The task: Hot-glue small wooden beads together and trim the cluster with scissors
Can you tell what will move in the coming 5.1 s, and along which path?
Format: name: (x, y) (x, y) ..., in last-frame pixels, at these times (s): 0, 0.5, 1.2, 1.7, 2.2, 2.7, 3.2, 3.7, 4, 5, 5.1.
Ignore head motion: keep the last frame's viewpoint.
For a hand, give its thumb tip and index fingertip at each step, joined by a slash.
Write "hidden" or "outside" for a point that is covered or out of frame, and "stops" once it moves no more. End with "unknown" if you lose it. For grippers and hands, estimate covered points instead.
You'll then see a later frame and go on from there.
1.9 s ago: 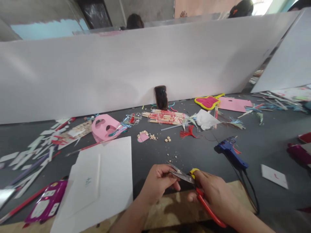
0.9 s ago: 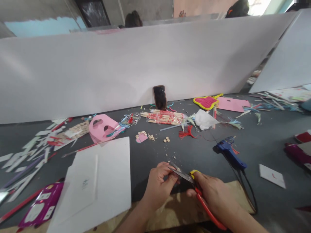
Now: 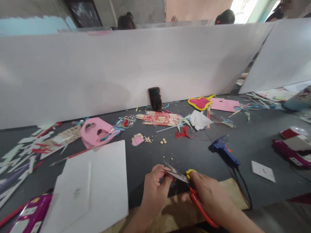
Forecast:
left hand: (171, 171)/(175, 180) (168, 171)/(172, 177) (171, 173)/(176, 184) (171, 169)/(175, 178) (176, 176)/(176, 183) (170, 172)/(176, 181) (174, 173)/(177, 187) (174, 172)/(178, 181) (172, 171)/(177, 180) (170, 171)/(174, 182) (173, 174)/(175, 184)
right hand: (187, 189)/(191, 186) (181, 185)/(189, 187) (188, 185)/(190, 184) (184, 186)/(191, 186) (188, 188)/(191, 188) (186, 184)/(192, 186) (189, 189)/(192, 184) (186, 188)/(192, 188) (185, 188)/(191, 189) (184, 189)/(191, 187) (186, 190)/(191, 187)

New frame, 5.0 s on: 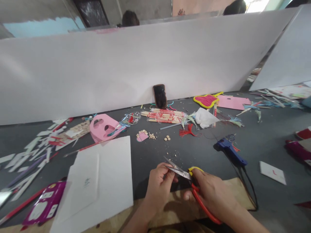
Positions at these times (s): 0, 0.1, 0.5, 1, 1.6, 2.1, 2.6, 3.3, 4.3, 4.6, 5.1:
red and yellow handled scissors: (192, 180) (193, 181) (194, 184) (193, 184) (194, 183) (193, 184) (191, 182) (197, 161) (197, 165) (195, 168) (227, 171)
small wooden bead cluster: (173, 168) (174, 171) (176, 169) (175, 166) (176, 170) (175, 166) (173, 163) hidden hidden hidden (166, 158)
left hand: (174, 167)/(177, 178) (177, 170)/(179, 180) (178, 170)/(180, 179) (174, 166)/(178, 178) (178, 169)/(179, 180) (175, 166)/(179, 175) (173, 162)/(177, 171) (195, 185)/(194, 197) (179, 178)/(183, 187) (181, 171)/(186, 174) (166, 158)/(166, 163)
right hand: (187, 185)/(195, 184) (190, 187)/(195, 184) (193, 184)/(195, 187) (189, 184)/(193, 186) (190, 187)/(195, 185) (189, 184)/(194, 188) (182, 180)/(189, 187) (197, 168)/(198, 163) (197, 170)/(200, 160) (196, 174)/(199, 166) (224, 180)/(216, 167)

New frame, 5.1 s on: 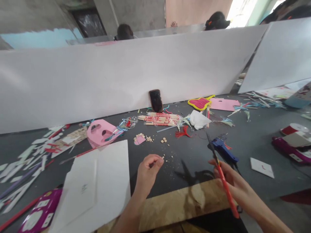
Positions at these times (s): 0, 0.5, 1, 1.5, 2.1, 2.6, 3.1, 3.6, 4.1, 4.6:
red and yellow handled scissors: (219, 167) (195, 181) (196, 184) (195, 188) (194, 187) (195, 188) (194, 187) (193, 185) (192, 187) (194, 189)
small wooden bead cluster: (162, 158) (175, 164) (179, 167) (178, 168) (180, 167) (180, 168) (179, 168) (182, 165) (180, 166) (179, 168)
left hand: (161, 158)/(162, 163) (174, 164)/(175, 166) (180, 168)/(181, 169) (179, 170)/(181, 173) (181, 170)/(180, 169) (179, 168)/(181, 172) (179, 167)/(180, 173) (181, 168)/(182, 169) (178, 168)/(179, 169) (177, 169)/(178, 172)
right hand: (215, 175)/(209, 164) (198, 191)/(197, 183) (195, 192)/(195, 187) (194, 195)/(193, 190) (193, 196)/(189, 198) (193, 204)/(192, 195) (190, 207)/(192, 190) (194, 190)/(185, 194) (188, 195)/(186, 198) (190, 199)/(190, 187)

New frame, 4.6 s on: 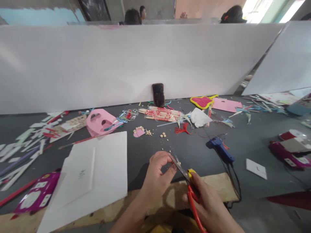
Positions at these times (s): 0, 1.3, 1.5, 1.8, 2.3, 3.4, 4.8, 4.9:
small wooden bead cluster: (177, 162) (177, 162) (180, 158) (182, 159) (182, 160) (184, 159) (180, 163) (180, 163)
left hand: (175, 163)/(176, 166) (175, 162)/(175, 166) (178, 160)/(179, 161) (179, 160)/(181, 161) (180, 160)/(181, 162) (180, 162)/(183, 161) (179, 161)/(180, 165) (179, 161)/(180, 165)
right hand: (185, 192)/(186, 181) (182, 190)/(185, 192) (191, 184)/(188, 197) (190, 184)/(186, 191) (187, 188)/(189, 186) (193, 183)/(186, 189) (187, 190)/(188, 186) (187, 189)/(189, 188)

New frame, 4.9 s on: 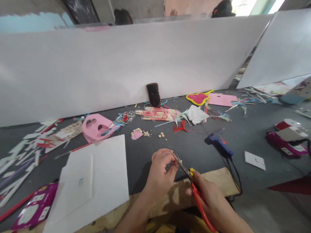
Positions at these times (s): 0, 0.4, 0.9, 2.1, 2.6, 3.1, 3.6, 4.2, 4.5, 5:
red and yellow handled scissors: (192, 182) (193, 183) (193, 181) (192, 178) (191, 178) (189, 176) (190, 177) (190, 177) (189, 177) (194, 179)
left hand: (177, 160)/(179, 164) (177, 161)/(182, 164) (178, 161)/(183, 167) (175, 160)/(180, 163) (177, 160)/(181, 165) (174, 160)/(179, 163) (175, 159)/(178, 165) (175, 159)/(180, 166) (175, 160)/(179, 168) (181, 165)/(184, 173)
right hand: (188, 188)/(190, 186) (188, 186)/(189, 184) (188, 185)/(190, 183) (185, 182)/(189, 182) (187, 182)/(188, 179) (186, 183)/(186, 174) (185, 181)/(189, 183) (185, 181)/(187, 176) (182, 179)/(187, 179) (189, 176)/(192, 176)

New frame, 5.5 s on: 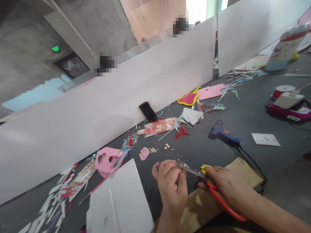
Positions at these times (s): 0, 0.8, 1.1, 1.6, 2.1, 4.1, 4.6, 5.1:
red and yellow handled scissors: (207, 179) (205, 182) (206, 182) (207, 183) (208, 182) (199, 186) (197, 184) (200, 184)
small wooden bead cluster: (185, 166) (185, 168) (184, 169) (185, 170) (185, 168) hidden hidden (179, 173)
right hand: (199, 180)/(207, 182) (202, 186)/(204, 182) (200, 185)/(206, 183) (202, 186)/(205, 181) (201, 186)/(209, 184) (201, 194)/(204, 186) (199, 195)/(203, 185) (202, 193)/(205, 187)

